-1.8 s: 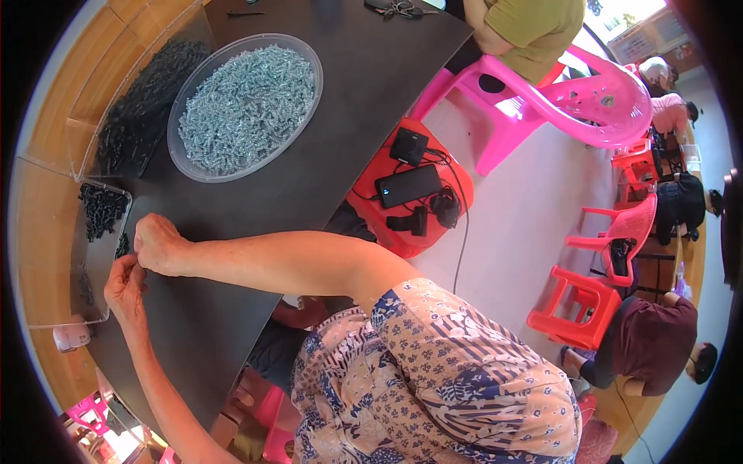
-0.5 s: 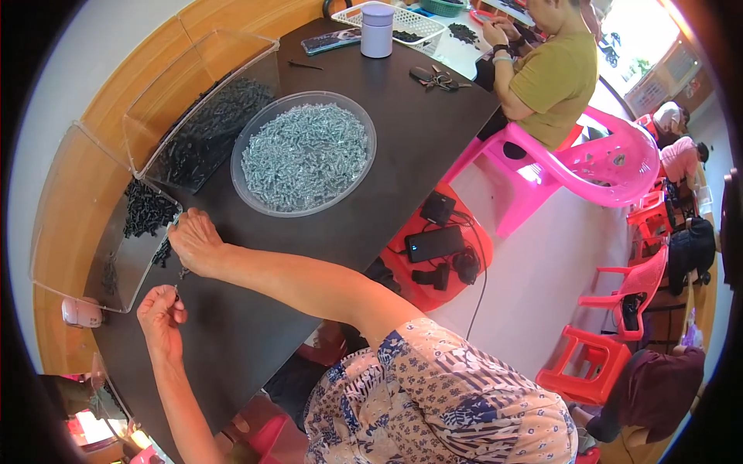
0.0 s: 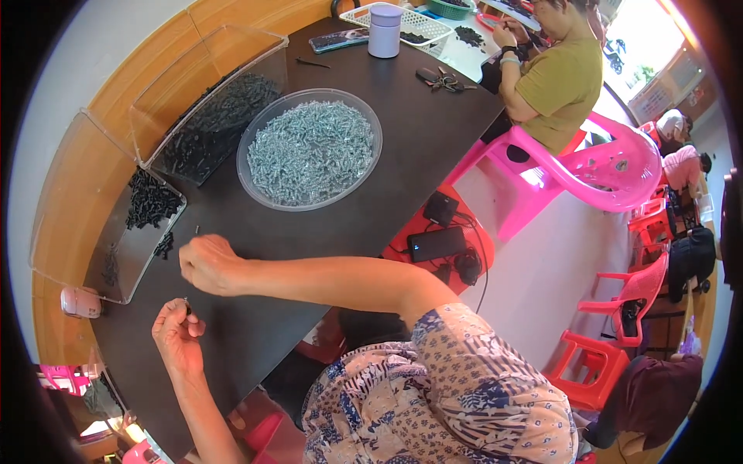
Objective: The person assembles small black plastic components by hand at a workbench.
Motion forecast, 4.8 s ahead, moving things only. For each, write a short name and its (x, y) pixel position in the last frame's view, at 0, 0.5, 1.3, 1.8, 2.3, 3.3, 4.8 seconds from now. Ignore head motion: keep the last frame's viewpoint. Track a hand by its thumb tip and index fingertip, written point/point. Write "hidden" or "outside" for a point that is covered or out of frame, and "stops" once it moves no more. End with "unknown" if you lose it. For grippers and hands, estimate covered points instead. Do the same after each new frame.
small black plastic connector: (188, 309) (201, 316) (209, 329) (220, 333) (242, 322) (218, 332) (216, 344)
left hand: (180, 302)/(182, 306) (189, 306)/(194, 309) (202, 330)/(207, 326) (211, 334)/(214, 327) (238, 326)/(239, 316) (216, 335)/(215, 326) (217, 349)/(213, 339)
right hand: (191, 273)/(193, 271) (203, 304)/(206, 302) (217, 316)/(221, 318) (293, 122)/(290, 128) (254, 297)/(253, 293) (226, 330)/(205, 325) (204, 324)/(202, 321)

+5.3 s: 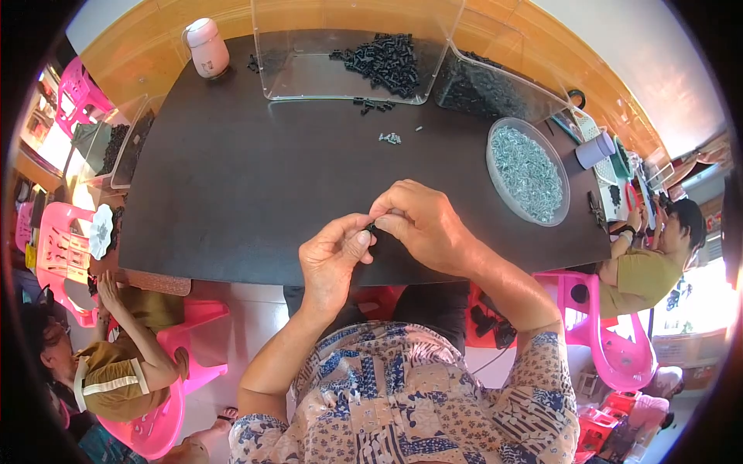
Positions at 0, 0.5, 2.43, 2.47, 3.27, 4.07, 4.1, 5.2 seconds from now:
small black plastic connector: (370, 229) (367, 234) (447, 156) (458, 132) hidden hidden hidden hidden
small silver screw: (419, 128) (419, 128) (419, 128) (419, 128) (419, 128) (413, 130) (414, 129) (362, 196)
left hand: (369, 234)/(369, 219) (368, 238)/(370, 227) (393, 303)/(405, 290) (399, 352)/(419, 335) (281, 434)/(398, 438) (350, 104)/(355, 95) (351, 105)/(355, 95) (338, 186)/(344, 184)
right hand: (383, 220)/(381, 212) (374, 232)/(375, 226) (434, 172)/(443, 156) (455, 147)/(464, 129) (450, 107)/(443, 98) (421, 130)/(424, 128) (420, 130)/(425, 129) (371, 197)/(374, 195)

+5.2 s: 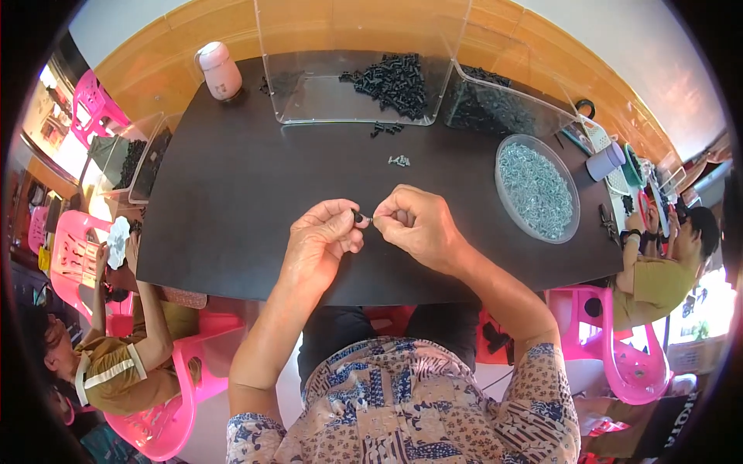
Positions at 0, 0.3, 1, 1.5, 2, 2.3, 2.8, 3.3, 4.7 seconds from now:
small black plastic connector: (358, 217) (356, 227) (355, 241) (356, 254) (356, 251) (350, 255) (345, 240) (346, 243) (362, 236)
small silver screw: (370, 219) (368, 231) (359, 243) hidden hidden hidden hidden hidden hidden
left hand: (348, 210)/(353, 208) (348, 223)/(350, 216) (362, 247)/(350, 220) (356, 262)/(355, 241) (360, 256)/(353, 234) (357, 259)/(350, 236) (349, 249)/(346, 232) (350, 251)/(347, 235) (369, 243)/(362, 231)
right hand: (379, 221)/(382, 219) (381, 231)/(383, 228) (374, 240)/(375, 236) (364, 245)/(370, 246) (364, 247)/(369, 246) (357, 257)/(352, 252) (197, 463)/outside (306, 434)/outside (369, 148)/(369, 143)

